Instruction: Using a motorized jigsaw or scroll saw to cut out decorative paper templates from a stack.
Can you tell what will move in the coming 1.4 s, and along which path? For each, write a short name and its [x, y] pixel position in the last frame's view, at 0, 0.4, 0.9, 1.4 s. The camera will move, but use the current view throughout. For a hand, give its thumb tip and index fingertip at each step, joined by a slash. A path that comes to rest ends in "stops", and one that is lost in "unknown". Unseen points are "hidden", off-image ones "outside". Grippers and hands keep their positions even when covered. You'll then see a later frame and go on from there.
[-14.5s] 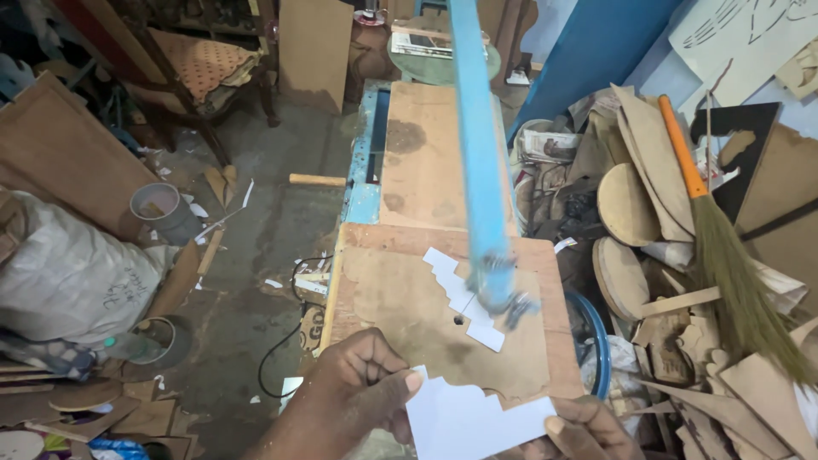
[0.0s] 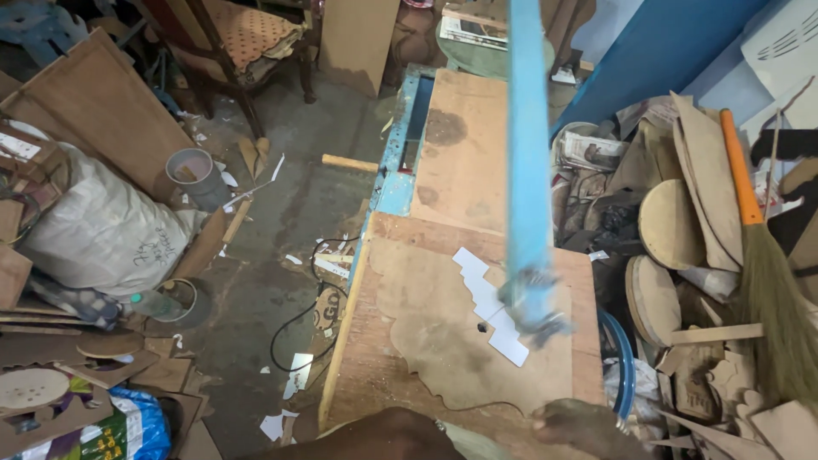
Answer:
left hand: outside outside outside outside/[432, 444]
right hand: [559, 449]/[538, 434] outside/[511, 452] outside/[516, 453] [566, 430]/[547, 417]

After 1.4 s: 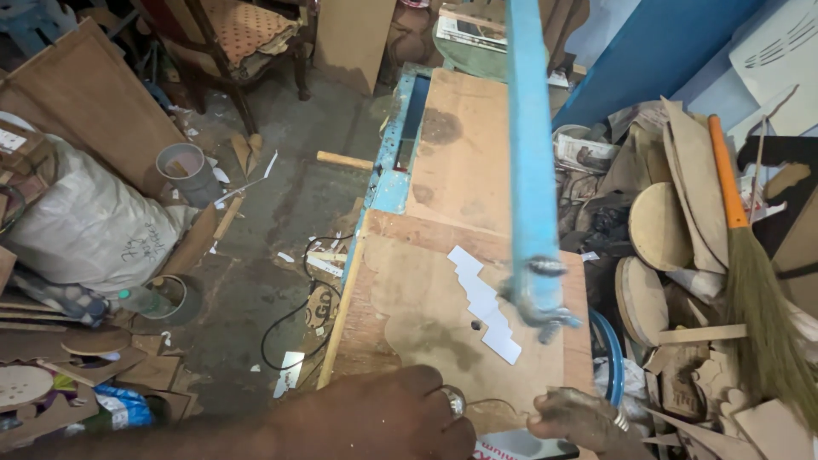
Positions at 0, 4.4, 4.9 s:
right hand: [561, 425]/[542, 413] outside/[545, 425] [568, 448]/[550, 408]

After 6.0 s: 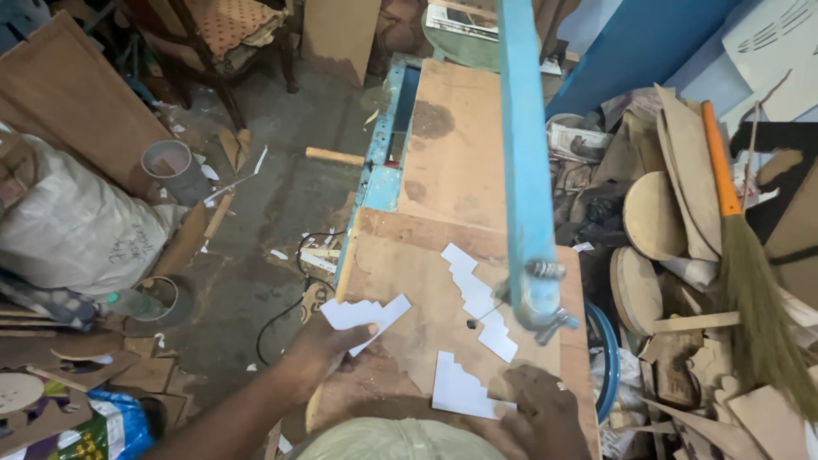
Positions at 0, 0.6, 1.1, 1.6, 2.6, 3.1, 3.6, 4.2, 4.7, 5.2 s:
white stepped corner cutout: [460, 391] [458, 397] [458, 397] [467, 390] [470, 356] [469, 352] [470, 346] stops
white stepped corner cutout: [364, 318] [395, 324] [386, 317] [391, 315] stops
white zigzag offcut strip: [478, 300] [557, 362] hidden hidden hidden hidden hidden hidden hidden hidden
left hand: [373, 329]/[376, 323] [393, 365]/[382, 353] [410, 417]/[428, 362] [429, 406]/[451, 354] [451, 375]/[455, 330] stops
right hand: [499, 412]/[507, 374] [568, 375]/[578, 372] unknown

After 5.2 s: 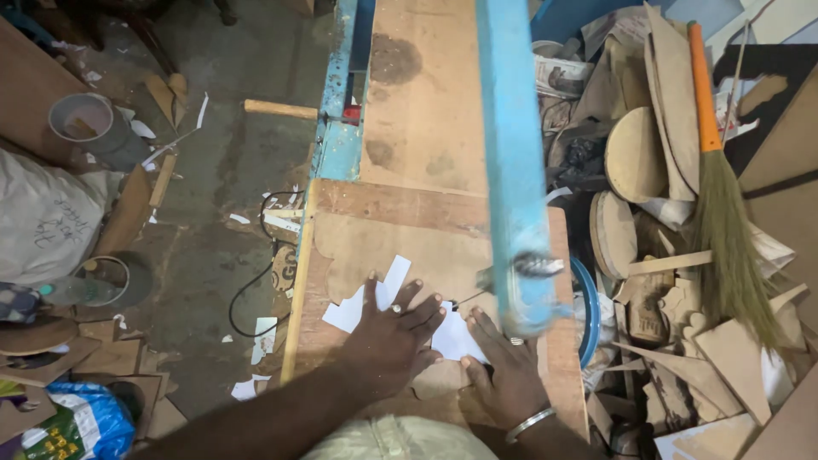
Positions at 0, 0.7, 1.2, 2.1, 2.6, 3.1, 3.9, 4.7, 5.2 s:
white stepped corner cutout: [455, 337] [457, 332] [458, 333] [456, 330] [453, 331] [446, 348] [431, 360] [426, 326] [434, 313]
white stepped corner cutout: [363, 299] [367, 294] [367, 294] [365, 293] [364, 295] [358, 306] [361, 309] [361, 285] [369, 277]
left hand: [436, 360]/[438, 314] [441, 353]/[443, 308] [439, 353]/[443, 308] [439, 352]/[441, 307] [437, 353]/[439, 309] [427, 367]/[433, 319] [411, 359]/[422, 318] [418, 320]/[426, 281] [426, 314]/[434, 273]
right hand: [465, 361]/[470, 319] [469, 357]/[475, 316] [468, 356]/[473, 316] [466, 354]/[472, 312] [467, 356]/[472, 314] [457, 374]/[465, 331] [438, 401]/[449, 351] [410, 388]/[431, 333] [398, 391]/[430, 335]

